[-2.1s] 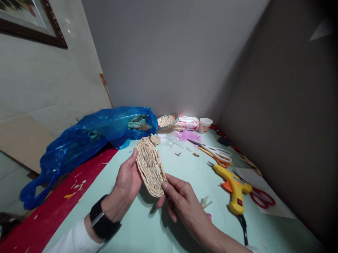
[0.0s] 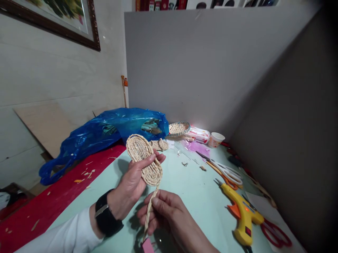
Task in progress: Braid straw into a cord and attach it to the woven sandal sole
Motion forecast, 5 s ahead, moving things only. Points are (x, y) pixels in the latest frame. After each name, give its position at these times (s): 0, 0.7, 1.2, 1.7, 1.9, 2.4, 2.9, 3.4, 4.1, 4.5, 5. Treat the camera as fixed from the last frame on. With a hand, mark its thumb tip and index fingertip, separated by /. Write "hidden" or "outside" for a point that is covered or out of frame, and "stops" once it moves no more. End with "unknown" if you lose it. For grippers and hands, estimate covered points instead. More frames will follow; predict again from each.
coiled straw sole with braided cord: (144, 160) (145, 162) (145, 166) (136, 161) (136, 162) (134, 160) (144, 168) (145, 168) (145, 169) (145, 167) (142, 166)
small woven straw sandal with straps: (158, 145) (158, 145) (158, 145) (158, 145) (155, 144) (162, 148) (173, 170) (175, 172) (175, 177) (180, 171) (160, 146)
left hand: (156, 156)/(156, 151) (157, 161)/(157, 154) (156, 165)/(155, 157) (147, 158)/(146, 153) (147, 159)/(146, 154) (145, 158)/(144, 154) (159, 166)/(158, 157) (160, 175)/(156, 159) (160, 177)/(154, 159) (157, 168)/(156, 161) (154, 164)/(154, 158)
right hand: (150, 194)/(147, 204) (150, 196)/(150, 207) (152, 202)/(154, 213) (167, 148)/(167, 143) (160, 147)/(162, 142) (169, 150)/(170, 145) (187, 185)/(190, 172) (195, 190)/(196, 175) (191, 180)/(194, 175) (197, 172)/(198, 171) (166, 149)/(170, 149)

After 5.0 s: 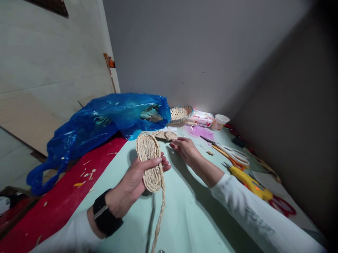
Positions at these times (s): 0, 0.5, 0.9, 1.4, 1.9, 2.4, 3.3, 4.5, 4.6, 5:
coiled straw sole with braided cord: (150, 162) (157, 166) (160, 168) (173, 165) (183, 163) (205, 148) (190, 162) (176, 175) (175, 175) (175, 179)
pink binder clip: hidden outside outside outside outside (176, 212) (148, 168) (153, 177) (153, 176) (155, 178)
left hand: (163, 159)/(162, 151) (172, 166)/(172, 155) (173, 168)/(177, 158) (177, 166)/(182, 161) (187, 180)/(186, 175) (180, 175)/(186, 184) (168, 170)/(166, 170) (172, 168)/(166, 169) (171, 168)/(164, 169) (174, 170)/(173, 166)
right hand: (173, 139)/(176, 138) (172, 158)/(169, 162) (165, 177)/(165, 179) (176, 172)/(181, 175) (187, 173)/(184, 175) (206, 155)/(206, 156) (195, 170)/(198, 179) (183, 185)/(185, 192) (181, 185)/(187, 194) (179, 189)/(186, 196)

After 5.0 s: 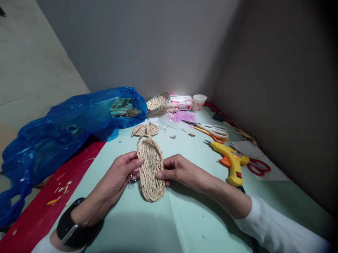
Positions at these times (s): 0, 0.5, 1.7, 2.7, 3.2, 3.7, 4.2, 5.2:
coiled straw sole with braided cord: (151, 169) (151, 168) (153, 170) (152, 173) (155, 165) (151, 142) (138, 136) (150, 141)
pink binder clip: (135, 174) (135, 173) (135, 177) (135, 178) (131, 176) (130, 177) (151, 192) (184, 192)
left hand: (149, 161)/(150, 157) (148, 159)/(151, 155) (147, 162)/(150, 159) (149, 161)/(153, 158) (146, 159)/(142, 154) (143, 162)/(142, 158) (157, 174)/(155, 171) (169, 178)/(172, 180)
right hand: (151, 178)/(163, 183) (154, 162)/(153, 169) (155, 156)/(160, 169) (156, 156)/(163, 168) (161, 150)/(166, 161) (159, 137)/(158, 139) (149, 129)/(146, 125) (190, 191)/(183, 192)

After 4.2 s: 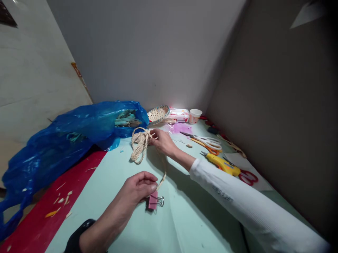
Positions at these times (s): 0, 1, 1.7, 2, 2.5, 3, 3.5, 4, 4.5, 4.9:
coiled straw sole with braided cord: (140, 146) (151, 151) (151, 151) (151, 151) (151, 151) (151, 151) (150, 150) (119, 141) (156, 175) (165, 194)
pink binder clip: (154, 201) (185, 201) (188, 210) (194, 222) (202, 210) (209, 199) (223, 180) (221, 184) (219, 187) (219, 187)
left hand: (160, 184)/(157, 181) (171, 187)/(173, 189) (191, 196)/(191, 203) (198, 212)/(195, 216) (188, 247)/(190, 236) (143, 149)/(141, 144) (154, 148)/(148, 150) (123, 138)/(124, 133) (166, 170)/(163, 159) (174, 171)/(169, 170)
right hand: (150, 140)/(148, 136) (190, 200)/(183, 201) (191, 205)/(186, 205) (193, 207)/(190, 208) (194, 240)/(184, 221) (210, 173)/(207, 181) (222, 157)/(217, 151) (204, 172)/(199, 173) (193, 137)/(183, 126) (180, 156)/(172, 155)

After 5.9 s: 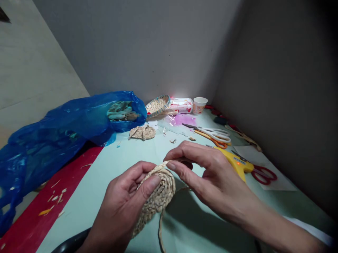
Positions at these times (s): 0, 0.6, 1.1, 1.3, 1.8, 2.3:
coiled straw sole with braided cord: (154, 198) (154, 195) (151, 194) (150, 195) (154, 188) (148, 197)
left hand: (165, 172)/(164, 172) (162, 176)/(163, 178) (158, 172)/(158, 164) (158, 168)/(158, 163) (165, 177)/(160, 166) (163, 177)/(162, 179)
right hand: (170, 163)/(166, 169) (173, 161)/(171, 172) (172, 169)/(175, 178) (173, 171)/(172, 179) (173, 158)/(176, 168) (177, 165)/(184, 178)

